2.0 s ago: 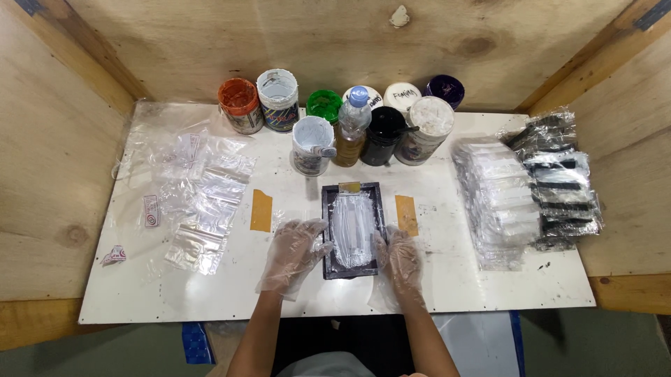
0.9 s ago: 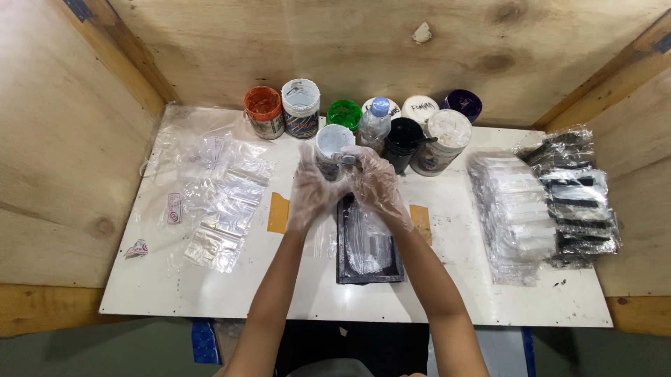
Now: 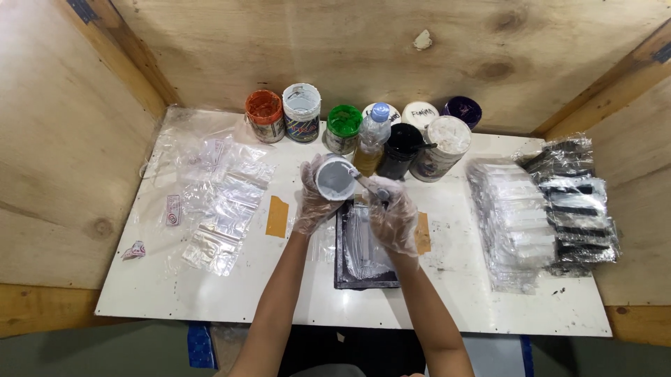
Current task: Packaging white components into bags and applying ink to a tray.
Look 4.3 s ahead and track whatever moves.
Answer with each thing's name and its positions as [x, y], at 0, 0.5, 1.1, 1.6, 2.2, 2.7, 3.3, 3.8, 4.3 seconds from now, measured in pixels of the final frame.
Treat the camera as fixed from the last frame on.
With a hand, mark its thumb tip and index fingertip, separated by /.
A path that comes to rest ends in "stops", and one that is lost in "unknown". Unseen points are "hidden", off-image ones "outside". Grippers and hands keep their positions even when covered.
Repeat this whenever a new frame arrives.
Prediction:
open can of pale white ink: [334, 177] [330, 179] [340, 184] [346, 186] [346, 184] [345, 184] [340, 183] stops
ink spatula with wooden handle: [362, 180] [352, 194] [362, 200] [361, 206] [350, 205] [365, 200] [345, 201] [349, 201] [354, 215]
left hand: [349, 190]/[336, 168] [347, 195]/[331, 170] [353, 197]/[331, 167] [362, 201]/[337, 168] [351, 202]/[338, 166] [360, 199]/[341, 172] [349, 202]/[330, 164] [347, 201]/[324, 161] [349, 202]/[333, 170]
right hand: [370, 188]/[373, 186] [361, 206]/[366, 203] [369, 216]/[362, 206] [369, 221]/[366, 214] [340, 224]/[347, 209] [368, 213]/[364, 208] [345, 210]/[347, 197] [348, 209]/[350, 197] [354, 230]/[356, 216]

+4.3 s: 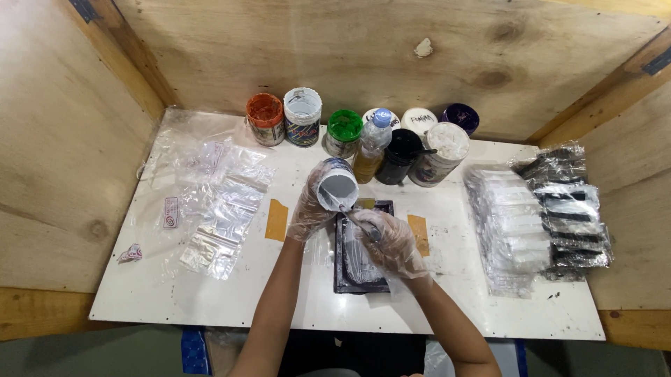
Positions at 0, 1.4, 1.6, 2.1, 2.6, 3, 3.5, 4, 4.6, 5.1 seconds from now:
ink spatula with wooden handle: [351, 217] [355, 223] [361, 225] [376, 213] [367, 211] [362, 219] [355, 223] [351, 220] [370, 217] [392, 220]
left hand: [347, 204]/[332, 172] [348, 201]/[332, 169] [347, 203]/[333, 168] [352, 204]/[337, 168] [354, 202]/[336, 165] [354, 197]/[341, 170] [351, 192]/[336, 166] [351, 198]/[330, 166] [348, 200]/[315, 161] [346, 201]/[310, 159]
right hand: [353, 231]/[355, 217] [362, 249]/[355, 236] [376, 249]/[367, 237] [398, 233]/[395, 225] [381, 232]/[380, 222] [367, 243]/[374, 237] [360, 244]/[367, 247] [356, 241]/[364, 248] [407, 236]/[402, 242] [436, 237]/[427, 237]

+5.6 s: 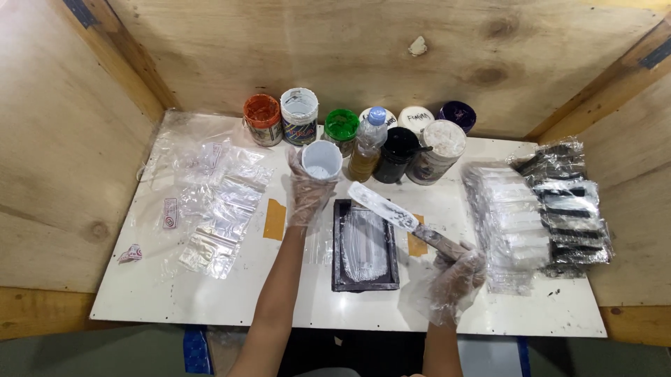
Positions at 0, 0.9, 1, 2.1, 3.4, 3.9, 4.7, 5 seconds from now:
ink spatula with wooden handle: [415, 227] [409, 248] [409, 249] [419, 245] [352, 200] [339, 208] [335, 207] [333, 207]
small yellowish squeegee: [363, 201] [363, 201] [363, 201] [363, 201] [363, 201] [367, 205] [375, 221] [372, 224]
left hand: [342, 179]/[288, 148] [328, 172]/[283, 142] [327, 175]/[278, 143] [339, 205]/[290, 162] [369, 219]/[365, 202] [342, 211]/[338, 202] stops
right hand: [476, 256]/[459, 245] [446, 277]/[440, 267] [451, 281]/[446, 270] [470, 260]/[472, 257] [390, 193]/[383, 177] [364, 208]/[371, 205] [372, 232]/[376, 232] [371, 230]/[375, 230]

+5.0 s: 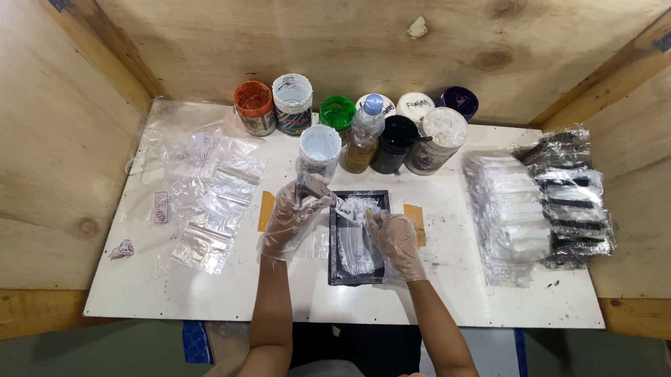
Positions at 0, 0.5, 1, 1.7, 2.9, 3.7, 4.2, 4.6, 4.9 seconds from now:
ink spatula with wooden handle: [329, 199] [327, 197] [274, 153] [299, 145] [298, 134] stops
small yellowish squeegee: [370, 215] [375, 207] [373, 204] [379, 202] [378, 204] [364, 210] [361, 227] [365, 254] [365, 258]
left hand: [335, 202]/[329, 193] [333, 201]/[326, 192] [289, 161]/[264, 156] [312, 138]/[305, 137] [329, 213]/[317, 191] [341, 250]/[337, 202] stops
right hand: [369, 221]/[373, 220] [373, 215]/[377, 214] [372, 208]/[376, 206] [381, 207]/[381, 202] [382, 207]/[382, 203] [371, 214]/[371, 209] [375, 234]/[373, 232] [367, 252]/[373, 258] [376, 260]/[373, 267]

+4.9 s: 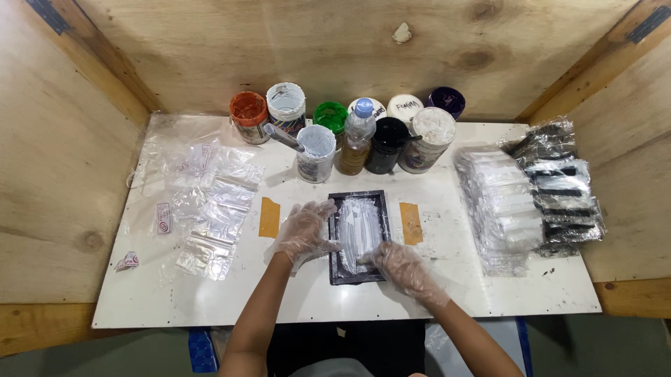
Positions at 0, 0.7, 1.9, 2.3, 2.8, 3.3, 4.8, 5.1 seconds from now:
dark screen-printing frame tray: [360, 237] [360, 237] [359, 237] [379, 233] [421, 226] [339, 237] [327, 237] [327, 237]
small yellowish squeegee: [365, 260] [356, 197] [358, 195] [383, 187] [434, 181] [340, 191] [328, 197] [327, 199]
left hand: [341, 250]/[337, 209] [342, 250]/[335, 207] [326, 236]/[326, 215] [326, 236]/[328, 217] [273, 214]/[288, 199] [269, 232]/[270, 211] [303, 240]/[300, 220] [311, 255]/[306, 224]
right hand: [376, 261]/[374, 268] [358, 195]/[362, 192] [382, 251]/[394, 240] [399, 252]/[399, 240] [445, 253]/[453, 241] [364, 253]/[372, 241] [342, 214]/[355, 205] [334, 205]/[335, 197]

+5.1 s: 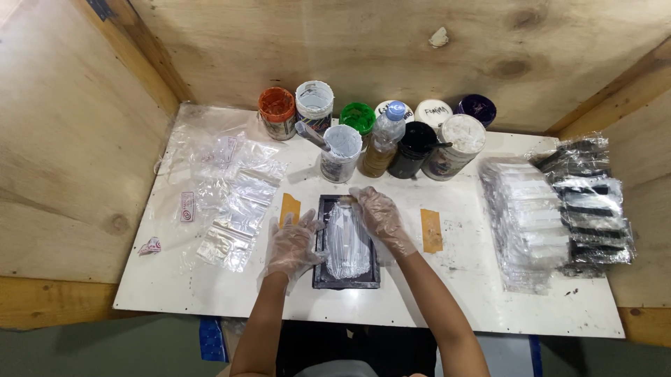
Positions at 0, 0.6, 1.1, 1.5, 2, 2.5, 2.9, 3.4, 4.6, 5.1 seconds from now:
dark screen-printing frame tray: [347, 241] [347, 241] [347, 241] [347, 241] [347, 241] [347, 241] [353, 237] [351, 236] [303, 237] [313, 240]
small yellowish squeegee: [348, 200] [352, 216] [353, 258] [359, 253] [353, 199] [353, 198] [354, 194] [354, 195] [306, 192] [319, 198]
left hand: [328, 255]/[326, 224] [327, 258]/[329, 218] [285, 231]/[300, 212] [302, 224]/[312, 209] [336, 254]/[324, 217] [338, 254]/[330, 218] [342, 252]/[318, 226] [332, 256]/[319, 243] [285, 259]/[270, 252] [292, 259]/[280, 248]
right hand: [355, 207]/[356, 199] [358, 220]/[365, 222] [365, 259]/[361, 260] [359, 252]/[356, 253] [358, 200]/[357, 193] [400, 187]/[399, 182] [433, 232]/[430, 224] [417, 241]/[420, 233] stops

